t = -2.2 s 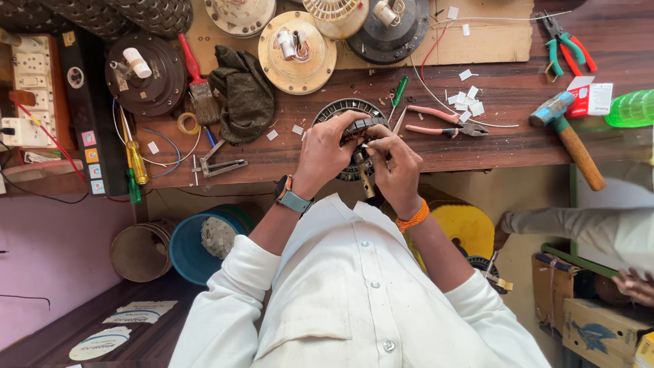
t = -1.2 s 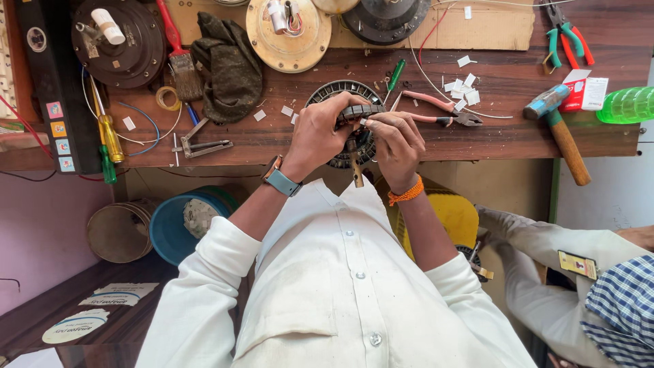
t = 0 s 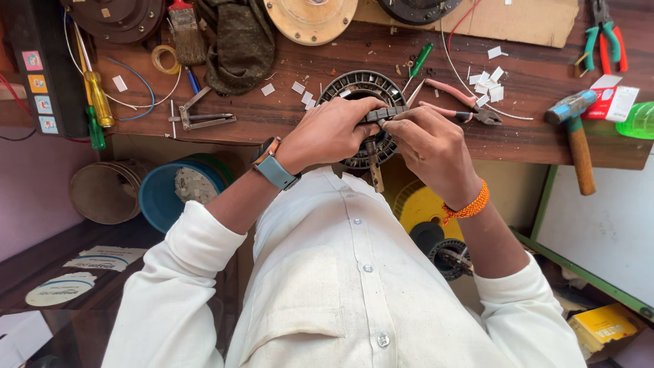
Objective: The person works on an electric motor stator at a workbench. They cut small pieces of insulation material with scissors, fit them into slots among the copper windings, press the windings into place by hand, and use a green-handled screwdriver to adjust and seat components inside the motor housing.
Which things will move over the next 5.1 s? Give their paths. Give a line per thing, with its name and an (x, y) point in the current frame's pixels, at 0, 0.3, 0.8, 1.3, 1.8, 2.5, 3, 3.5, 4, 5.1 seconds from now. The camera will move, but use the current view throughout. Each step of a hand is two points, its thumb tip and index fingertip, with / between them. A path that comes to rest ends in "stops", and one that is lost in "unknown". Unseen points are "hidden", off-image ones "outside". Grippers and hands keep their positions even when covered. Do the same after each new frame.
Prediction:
copper-wound stator with shaft: (380, 117) (381, 113) (385, 127) (368, 135) (367, 133) (374, 133) (376, 132) (376, 111) (382, 115) (374, 107)
left hand: (374, 130)/(385, 107) (380, 126)/(388, 109) (373, 135)/(401, 106) (371, 145)/(360, 115) (369, 136)/(358, 114) (368, 142)/(365, 119) (362, 140)/(359, 129) (361, 112)/(389, 97) (356, 133)/(374, 97) (337, 118)/(329, 89)
right hand: (395, 133)/(388, 124) (403, 132)/(389, 120) (381, 127)/(401, 128) (375, 145)/(382, 119) (374, 138)/(379, 110) (407, 133)/(413, 119) (454, 152)/(441, 152) (404, 129)/(397, 133) (376, 132)/(382, 118) (418, 135)/(414, 123)

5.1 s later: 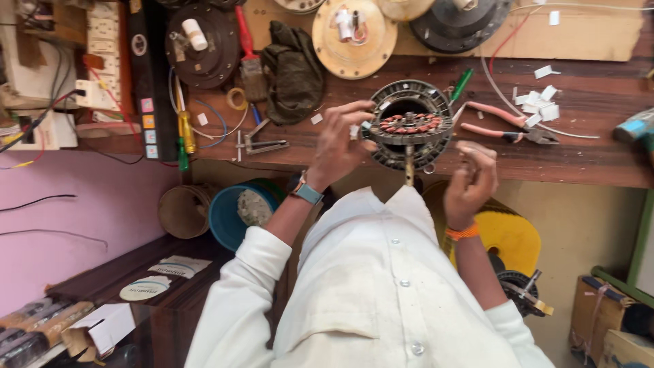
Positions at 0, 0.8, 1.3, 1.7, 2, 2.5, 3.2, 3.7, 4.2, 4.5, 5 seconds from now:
steel scissors: (450, 131) (450, 131) (437, 176) (498, 191) (478, 198) (363, 226) (363, 230) (369, 220) (370, 213) (372, 198) (448, 182)
small white insulation piece: (316, 119) (321, 122) (321, 122) (321, 121) (351, 130) (364, 138) (369, 136) (373, 135) (370, 132) (370, 128) (379, 162)
left hand: (379, 142)/(370, 117) (327, 118)/(321, 106) (325, 132)/(328, 125) (318, 116)/(324, 111) (345, 126)/(347, 120) (359, 129)/(361, 128) (363, 125)/(364, 123) (366, 123)/(367, 121) (364, 119)/(367, 117) (364, 117)/(367, 117) (373, 159)/(368, 137)
right hand: (463, 157)/(458, 145) (424, 178)/(424, 156) (432, 177)/(461, 146) (459, 192)/(461, 176) (435, 202)/(433, 186) (390, 228)/(370, 205) (386, 227)/(369, 201) (386, 223)/(369, 196) (386, 220)/(372, 197) (387, 216)/(378, 203) (400, 173)/(407, 136)

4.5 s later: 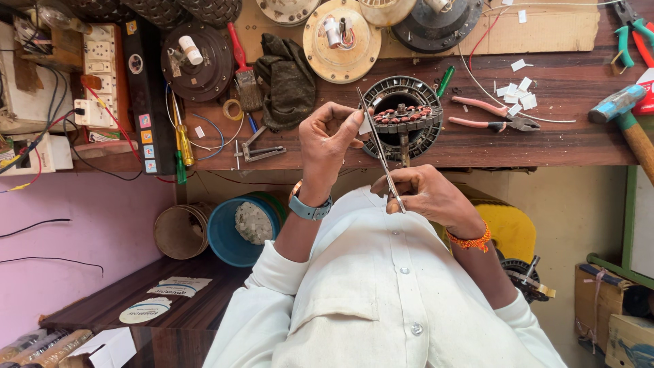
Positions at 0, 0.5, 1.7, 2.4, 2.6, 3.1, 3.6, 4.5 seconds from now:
steel scissors: (381, 155) (452, 117) (438, 155) (385, 174) (387, 173) (395, 173) (400, 161) (391, 174)
small white insulation piece: (365, 124) (376, 154) (371, 174) (369, 140) (370, 139) (373, 140) (367, 122) (368, 133)
left hand: (358, 114)/(360, 114) (370, 152)/(363, 133) (374, 178)/(375, 164) (364, 133)/(366, 129) (364, 132)/(368, 128) (368, 130)/(371, 129) (363, 129)/(356, 113) (359, 133)/(363, 129)
right hand: (388, 209)/(378, 197) (397, 161)/(399, 129) (381, 181)/(390, 166) (392, 230)/(369, 202) (393, 224)/(373, 202) (407, 224)/(391, 211) (393, 216)/(380, 184) (402, 228)/(390, 206)

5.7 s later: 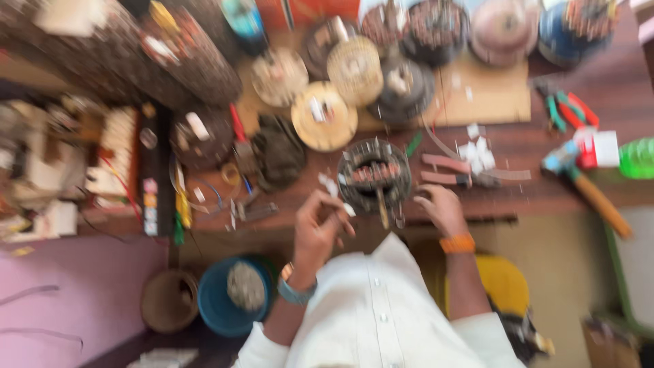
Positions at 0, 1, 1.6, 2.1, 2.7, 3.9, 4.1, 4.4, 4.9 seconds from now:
small white insulation piece: (348, 210) hidden hidden (360, 193) (352, 201) (353, 210) (354, 211) (351, 208) (354, 223)
left hand: (342, 214)/(341, 213) (357, 203)/(359, 202) (351, 192)/(352, 191) (360, 193)/(357, 189) (347, 203)/(347, 197) (348, 205)/(346, 203) (350, 205)/(350, 201) (351, 208)/(347, 202) (355, 230)/(350, 219)
right hand: (409, 191)/(413, 177) (367, 213)/(368, 204) (363, 191)/(360, 185) (363, 190)/(361, 183) (357, 201)/(356, 192) (358, 203)/(355, 199) (358, 202)/(357, 197) (357, 211)/(354, 203) (361, 219)/(362, 222)

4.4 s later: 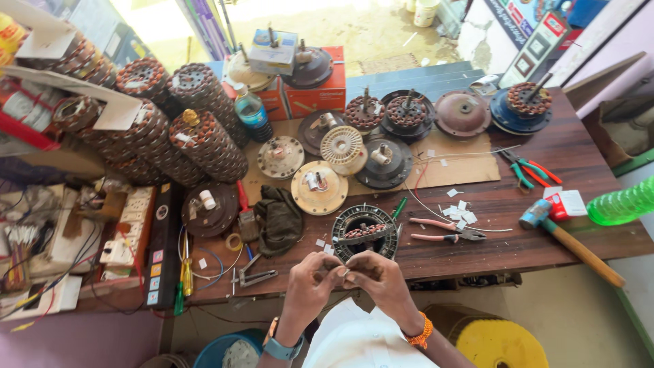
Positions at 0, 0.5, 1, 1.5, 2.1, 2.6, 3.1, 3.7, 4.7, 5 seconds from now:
copper-wound stator with shaft: (365, 235) (365, 235) (365, 235) (368, 240) (366, 232) (366, 227) (364, 230) (375, 238) (393, 227) (399, 225)
small white insulation piece: (344, 271) (348, 285) (357, 298) (407, 269) (378, 235) (376, 228) (374, 233) (376, 242) hidden hidden
left hand: (344, 270)/(341, 265) (349, 291)/(344, 281) (355, 300)/(353, 292) (365, 251)/(366, 230) (367, 243)/(367, 219) (373, 235)/(375, 218) (372, 237)/(375, 218) (374, 248)/(380, 235) (392, 237)/(393, 232) (397, 235)/(397, 228)
right hand: (350, 273)/(348, 266) (354, 280)/(356, 284) (367, 296)/(365, 296) (410, 268)/(412, 264) (383, 236)/(382, 232) (380, 229)/(381, 224) (381, 235)/(379, 230) (385, 249)/(380, 243) (405, 237)/(396, 231) (407, 232)/(400, 228)

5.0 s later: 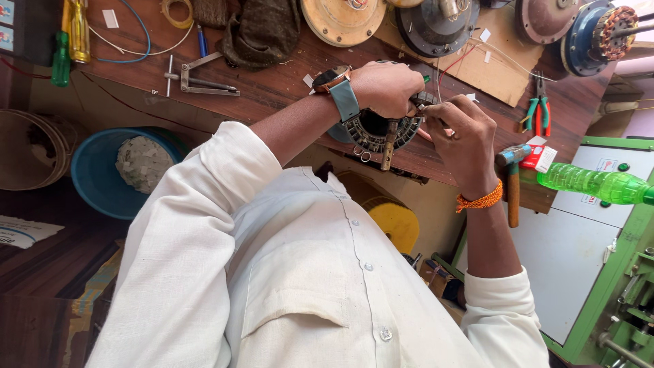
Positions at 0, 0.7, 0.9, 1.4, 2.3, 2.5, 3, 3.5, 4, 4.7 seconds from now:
copper-wound stator with shaft: (416, 100) (417, 104) (419, 102) (414, 98) (386, 114) (382, 116) (376, 117) (378, 123) (379, 131) (379, 122)
left hand: (402, 109)/(404, 101) (404, 111)/(405, 102) (404, 111)/(405, 103) (399, 107)/(405, 100) (368, 134)/(398, 100) (371, 129)/(381, 93) (367, 127)/(363, 103) (369, 135)/(368, 116) (369, 145)/(367, 125) (363, 139)/(363, 111)
right hand: (428, 116)/(427, 108) (427, 116)/(427, 108) (427, 118)/(427, 110) (414, 114)/(416, 105) (377, 127)/(398, 112) (374, 130)/(388, 104) (372, 129)/(383, 107) (374, 136)/(385, 116) (376, 144)/(386, 125) (419, 109)/(413, 102)

